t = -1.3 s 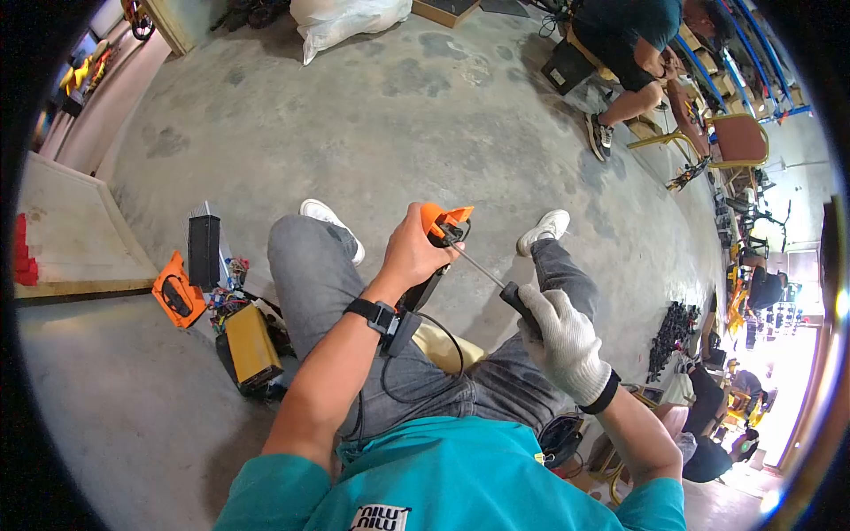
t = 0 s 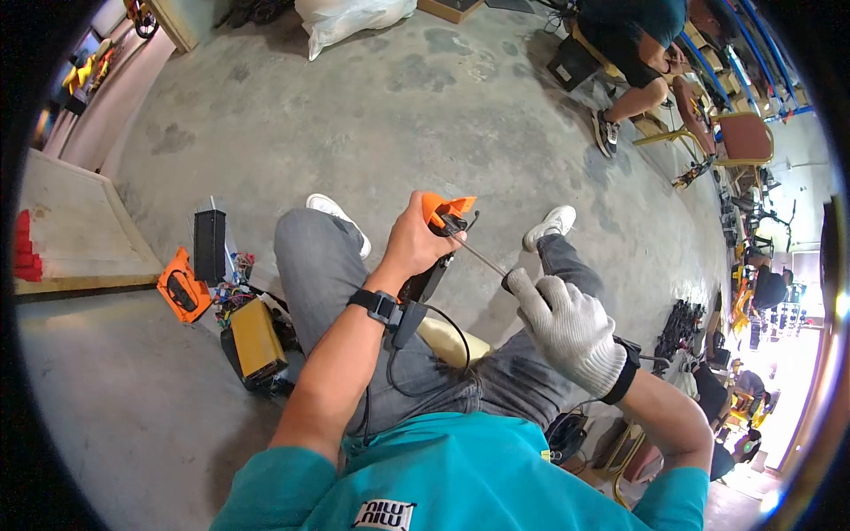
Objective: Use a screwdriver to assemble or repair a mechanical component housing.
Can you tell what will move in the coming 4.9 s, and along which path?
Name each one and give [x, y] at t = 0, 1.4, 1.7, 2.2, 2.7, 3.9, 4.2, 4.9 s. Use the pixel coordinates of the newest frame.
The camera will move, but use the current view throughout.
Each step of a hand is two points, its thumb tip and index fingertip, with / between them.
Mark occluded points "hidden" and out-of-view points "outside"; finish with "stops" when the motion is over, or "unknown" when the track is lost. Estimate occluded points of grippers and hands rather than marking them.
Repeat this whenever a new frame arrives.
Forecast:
screwdriver with black and red handle: [509, 280] [503, 279] [506, 279] [509, 294] [510, 280] [512, 284] [512, 277] [497, 298]
right hand: [527, 317]/[514, 281] [527, 321]/[509, 273] [524, 314]/[516, 275] [522, 331]/[517, 312] [530, 321]/[515, 271] [523, 316]/[525, 279] [528, 311]/[508, 270] [517, 313]/[500, 312]

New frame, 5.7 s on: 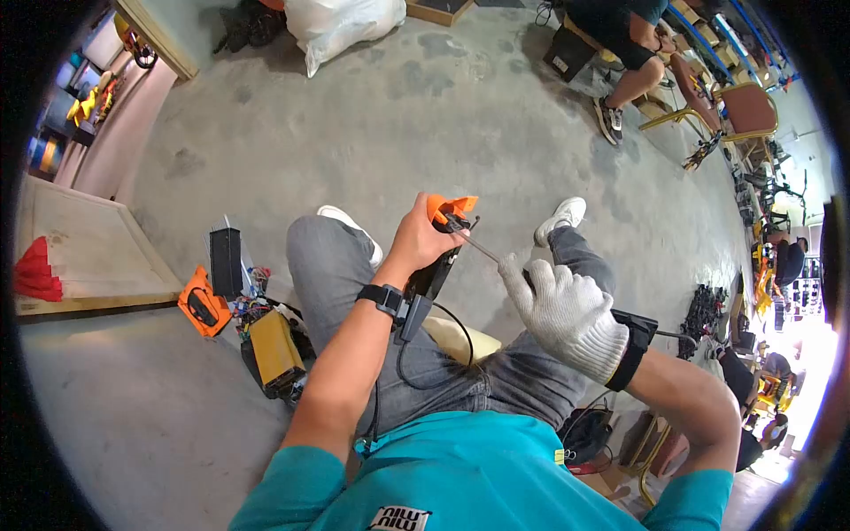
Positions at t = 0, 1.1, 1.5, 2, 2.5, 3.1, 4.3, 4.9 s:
orange and black plastic housing: [442, 246] [432, 243] [454, 227] [529, 247] [562, 212] [488, 226] [376, 174] [371, 185]
screwdriver with black and red handle: [506, 267] [511, 284] [541, 296] [533, 271] [594, 236] [525, 245] [452, 269] [448, 259]
left hand: [464, 235]/[439, 213] [444, 219]/[420, 196] [426, 195]/[421, 176] [564, 281]/[557, 193] [553, 349]/[512, 221] [493, 258]/[490, 240] [383, 186]/[373, 184] [374, 190]/[363, 197]
right hand: [531, 303]/[509, 260] [525, 294]/[496, 295] [515, 296]/[511, 300] [552, 260]/[495, 265] [573, 258]/[543, 247] [502, 281]/[513, 256] [440, 263]/[443, 274] [445, 256]/[442, 262]

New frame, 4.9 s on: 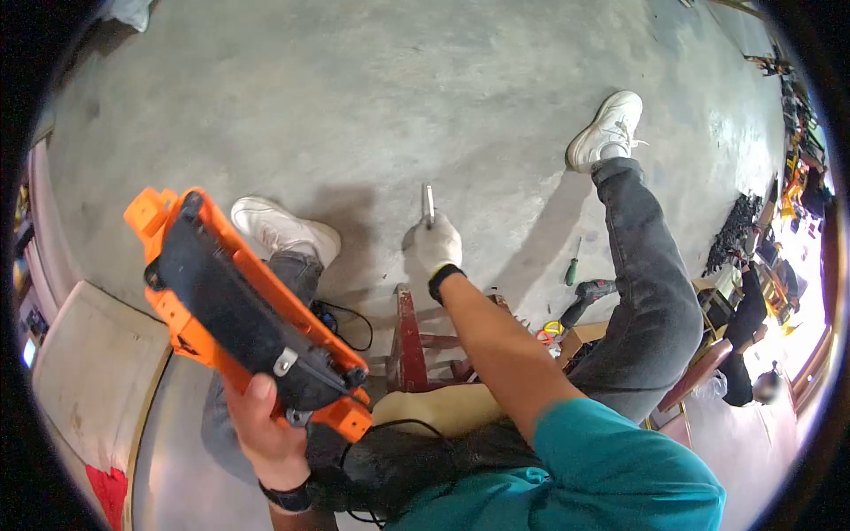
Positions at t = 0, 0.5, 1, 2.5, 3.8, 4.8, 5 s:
orange and black plastic housing: [242, 311] [328, 346] [440, 457] [459, 436] [459, 425] stops
screwdriver with black and red handle: [432, 220] [577, 317] [505, 479] [484, 472] [474, 469] [485, 457] [482, 462]
left hand: [253, 380]/[246, 325] [364, 387]/[349, 327] [457, 450]/[447, 406] [474, 438]/[473, 378] [480, 409]/[492, 377] [476, 418]/[485, 387] [475, 411]/[482, 381]
right hand: [426, 219]/[424, 223] [542, 318]/[532, 301] [467, 492]/[468, 471] [460, 471]/[462, 472] [462, 464]/[455, 471] [460, 453]/[463, 457] [457, 457]/[459, 463]

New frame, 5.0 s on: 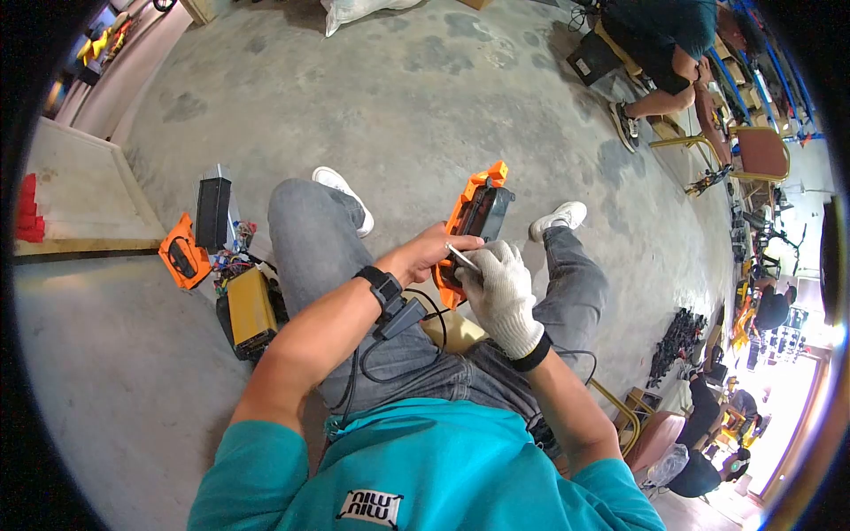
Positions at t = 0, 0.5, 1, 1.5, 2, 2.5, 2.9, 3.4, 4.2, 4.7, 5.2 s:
orange and black plastic housing: [473, 230] [468, 224] [468, 222] [463, 216] [456, 222] [461, 238] [462, 241] [463, 241] [467, 243] [466, 247] [464, 268]
screwdriver with black and red handle: [481, 272] [474, 255] [487, 261] [523, 289] [547, 284] [507, 315] [499, 311] [497, 312] [497, 315] [500, 317] [495, 336]
left hand: [477, 241]/[479, 242] [478, 237]/[474, 235] [476, 232]/[476, 230] [470, 224]/[468, 220] [463, 235]/[460, 224] [462, 255]/[460, 239] [463, 259]/[461, 240] [464, 260]/[461, 239] [468, 262]/[468, 241] [468, 262]/[465, 246] [468, 286]/[463, 271]
right hand: [460, 277]/[466, 262] [460, 269]/[463, 251] [461, 267]/[466, 250] [515, 277]/[510, 278] [549, 313]/[554, 295] [517, 346]/[524, 314] [509, 342]/[516, 310] [508, 341]/[514, 310] [510, 344]/[514, 313] [517, 348]/[521, 319] [505, 370]/[498, 334]

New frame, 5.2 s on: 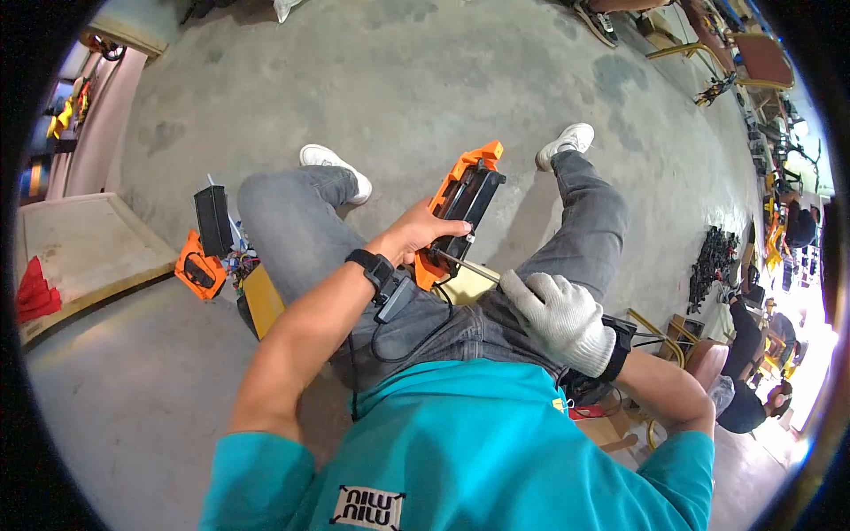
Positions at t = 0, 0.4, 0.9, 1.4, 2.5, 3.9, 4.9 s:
orange and black plastic housing: [462, 212] [462, 212] [461, 213] [449, 188] [493, 199] [508, 189] [507, 190]
screwdriver with black and red handle: [503, 283] [503, 280] [504, 284] [506, 272] [536, 182] [543, 178] [547, 180]
left hand: [469, 231]/[462, 216] [467, 230]/[462, 214] [469, 233]/[464, 216] [460, 203]/[456, 195] [463, 183]/[493, 202] [472, 235]/[474, 223] [459, 239]/[461, 227]
right hand: [522, 319]/[505, 280] [524, 300]/[509, 296] [526, 301]/[518, 305] [527, 289]/[522, 284] [522, 176]/[498, 180] [530, 164]/[506, 164] [532, 165]/[506, 164]

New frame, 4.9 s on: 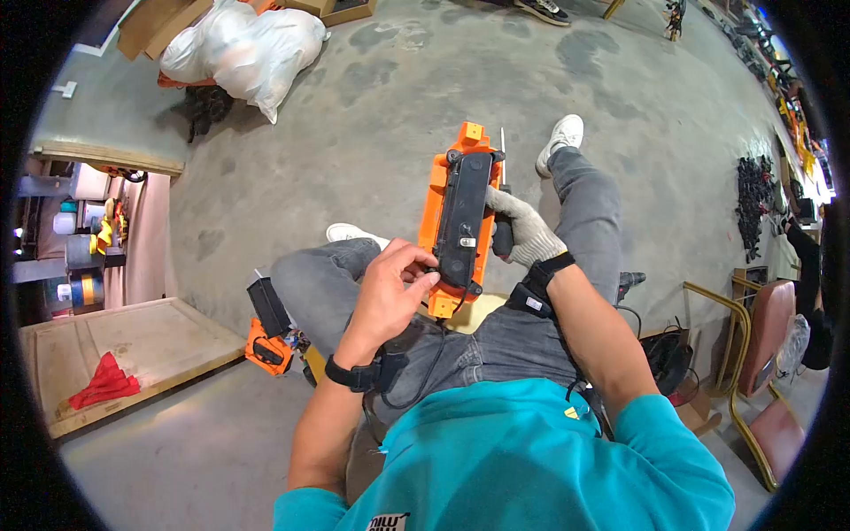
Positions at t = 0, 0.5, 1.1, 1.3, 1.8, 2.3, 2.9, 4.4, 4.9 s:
orange and black plastic housing: [462, 219] [461, 222] [451, 232] [450, 230] [423, 217] [431, 222] [435, 230] stops
screwdriver with black and red handle: [503, 194] [501, 196] [489, 198] [487, 195] [520, 199] [488, 293] [483, 304] [487, 293] [478, 300]
left hand: [428, 278]/[425, 267] [426, 280]/[424, 250] [422, 245]/[450, 241] [428, 244]/[455, 239] [417, 221]/[432, 215] [424, 228]/[438, 223] [427, 233]/[443, 228] [425, 235]/[438, 230] [423, 234]/[437, 234]
right hand: [480, 186]/[462, 195] [482, 185]/[464, 194] [473, 201]/[455, 201] [468, 203]/[452, 200] [522, 230]/[519, 205] [507, 328]/[497, 285] [503, 332]/[491, 294] [507, 329]/[517, 294] [496, 317]/[477, 284]

